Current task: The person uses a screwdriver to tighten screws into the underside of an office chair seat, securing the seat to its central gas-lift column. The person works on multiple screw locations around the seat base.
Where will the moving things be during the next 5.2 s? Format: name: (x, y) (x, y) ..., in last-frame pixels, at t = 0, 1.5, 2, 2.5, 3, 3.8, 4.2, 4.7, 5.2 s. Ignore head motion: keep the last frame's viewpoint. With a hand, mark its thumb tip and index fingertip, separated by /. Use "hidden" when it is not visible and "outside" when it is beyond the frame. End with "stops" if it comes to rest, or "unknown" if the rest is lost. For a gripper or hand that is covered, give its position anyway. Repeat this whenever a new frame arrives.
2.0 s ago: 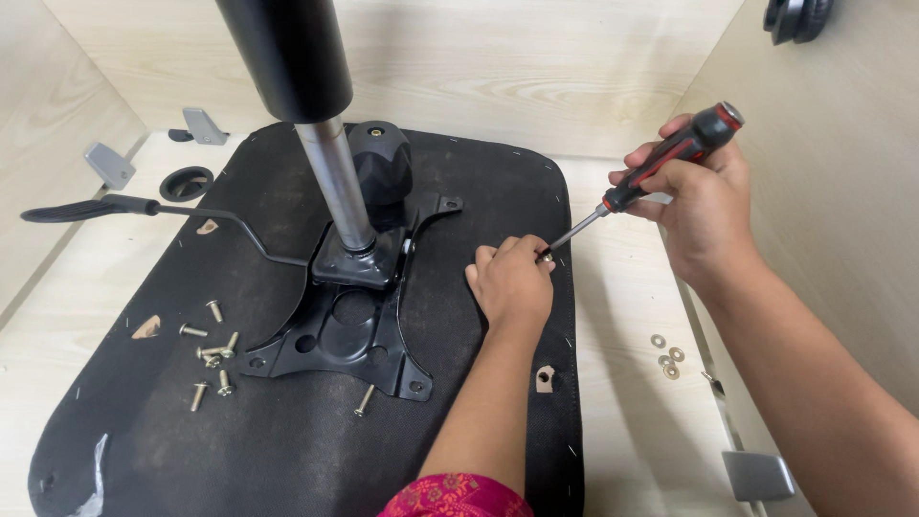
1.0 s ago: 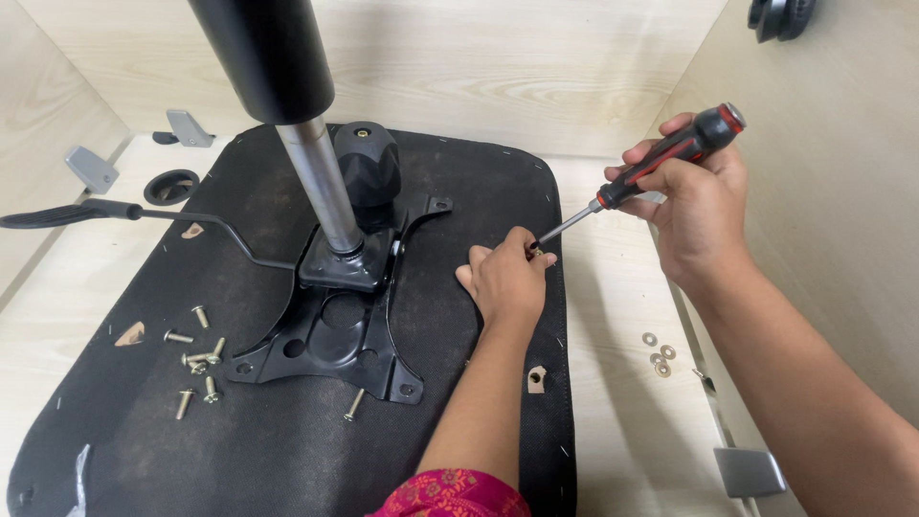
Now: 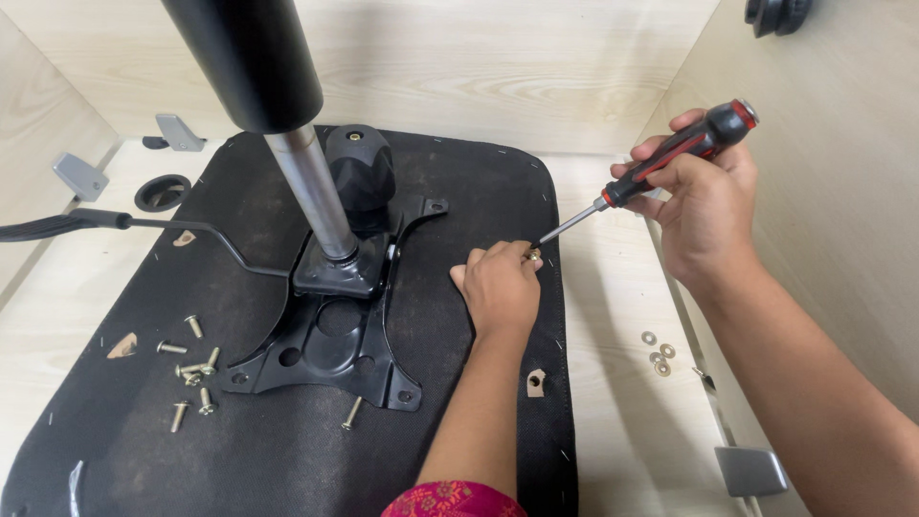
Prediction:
red and black screwdriver: (645, 171) (640, 170) (619, 174) (613, 174) (595, 182) (567, 178) (572, 177) (571, 175) (594, 173)
right hand: (661, 177)/(682, 121) (650, 164)/(671, 115) (610, 168)/(634, 123) (606, 170)/(628, 125) (580, 173)/(616, 105) (578, 177)/(619, 77) (572, 169)/(632, 73) (582, 172)/(618, 80) (602, 169)/(656, 86)

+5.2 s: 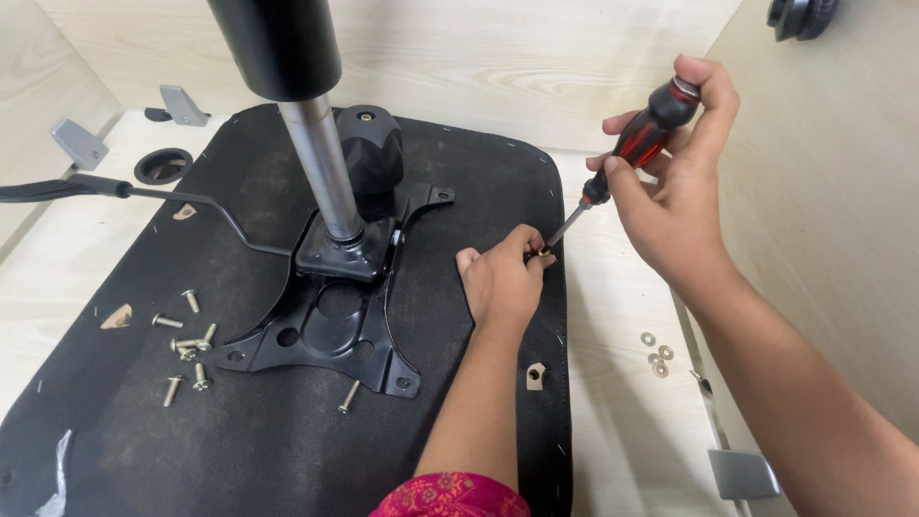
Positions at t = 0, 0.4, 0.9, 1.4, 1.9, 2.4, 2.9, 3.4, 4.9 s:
red and black screwdriver: (616, 165) (603, 169) (620, 165) (625, 166) (630, 168) (608, 181) (538, 232) (468, 310) (435, 364)
metal screw: (544, 251) (544, 252) (543, 251) (535, 248) (527, 245) (488, 268) (333, 321) (235, 431) (251, 414)
left hand: (547, 253)/(539, 251) (544, 260)/(542, 241) (541, 250)/(545, 248) (530, 241)/(521, 262) (517, 259)/(516, 253) (488, 279)/(480, 279) (356, 340)/(331, 342) (250, 431)/(226, 430) (276, 422)/(212, 344)
right hand: (624, 162)/(688, 77) (593, 170)/(680, 66) (619, 162)/(647, 109) (618, 157)/(648, 104) (626, 157)/(656, 106) (595, 168)/(641, 113) (554, 190)/(579, 151) (458, 281)/(467, 244) (436, 350)/(455, 286)

